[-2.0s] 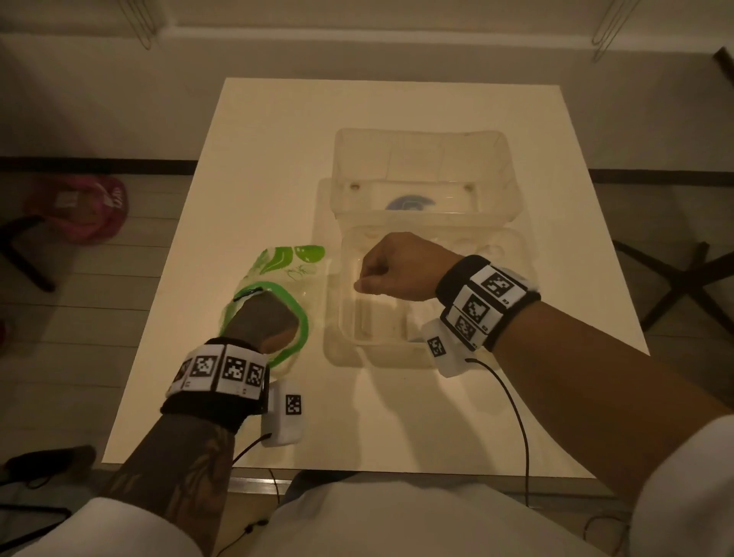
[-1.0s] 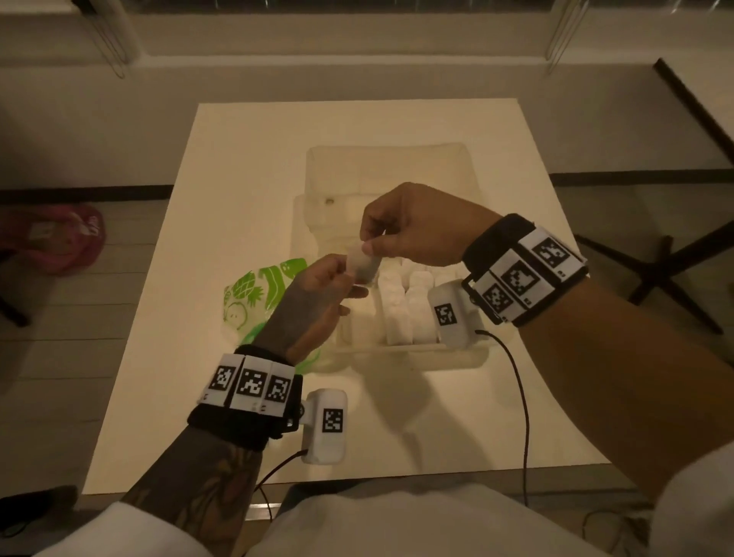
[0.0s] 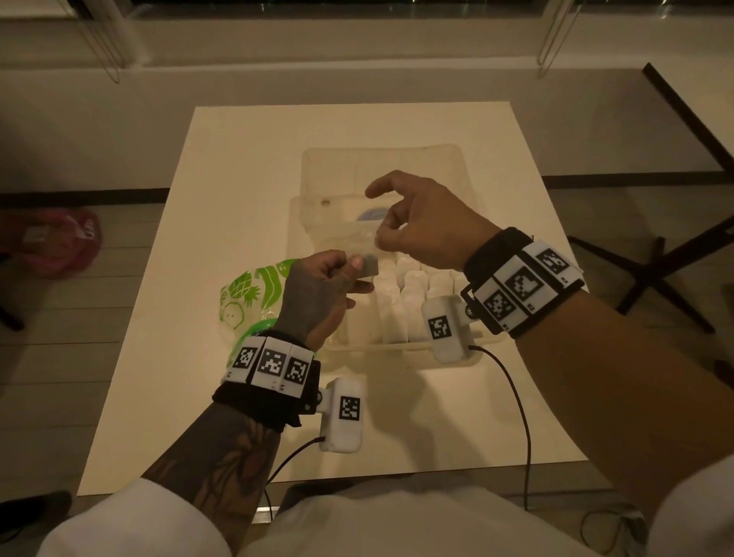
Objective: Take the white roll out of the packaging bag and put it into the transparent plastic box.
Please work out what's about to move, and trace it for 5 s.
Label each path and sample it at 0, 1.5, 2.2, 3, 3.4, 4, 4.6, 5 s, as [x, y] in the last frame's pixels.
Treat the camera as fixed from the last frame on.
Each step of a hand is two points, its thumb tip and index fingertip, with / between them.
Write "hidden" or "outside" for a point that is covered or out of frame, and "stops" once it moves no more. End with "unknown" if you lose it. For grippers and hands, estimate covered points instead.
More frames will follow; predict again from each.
white roll: [366, 265] [370, 255] [366, 249] [365, 252] [363, 254] [363, 250] [365, 249] [374, 265]
left hand: [357, 254]/[366, 257] [377, 268]/[349, 248] [362, 251]/[358, 252] [365, 256]/[358, 257] [344, 252]/[356, 260] [364, 250]/[348, 244] [356, 248]/[353, 248] [370, 248]/[378, 267]
right hand: [379, 239]/[367, 192] [365, 234]/[373, 241] [369, 220]/[371, 231] [368, 226]/[370, 237] [372, 221]/[359, 227] [373, 235]/[366, 243] [369, 236]/[369, 240] [366, 240]/[371, 246]

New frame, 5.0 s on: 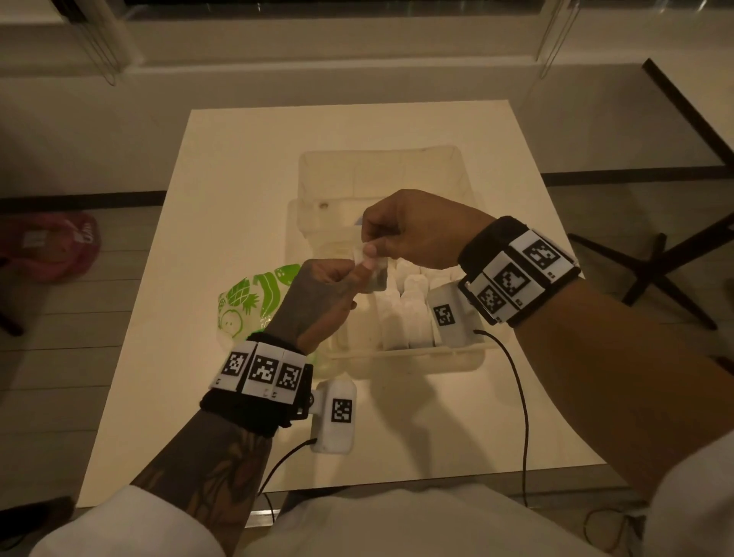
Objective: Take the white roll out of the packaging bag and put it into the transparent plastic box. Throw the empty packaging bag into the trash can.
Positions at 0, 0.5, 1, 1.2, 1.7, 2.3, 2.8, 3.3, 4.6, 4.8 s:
white roll: [373, 272] [366, 251] [368, 251] [373, 267] [364, 263] [364, 269] [353, 279] [354, 281] stops
left hand: [369, 255]/[377, 274] [354, 244]/[366, 242] [371, 251]/[384, 249] [371, 248]/[381, 262] [379, 269]/[386, 260] [376, 264]/[389, 277] [365, 284]/[367, 282] [329, 309]/[329, 299] [320, 346]/[322, 363] [302, 347]/[304, 354]
right hand: [364, 247]/[370, 253] [363, 225]/[354, 225] [362, 225]/[359, 232] [365, 232]/[359, 238] [363, 234]/[359, 246] [359, 251]/[363, 261] [357, 258]/[354, 259] [359, 272]/[356, 271] [367, 279]/[363, 274] [364, 272]/[365, 273]

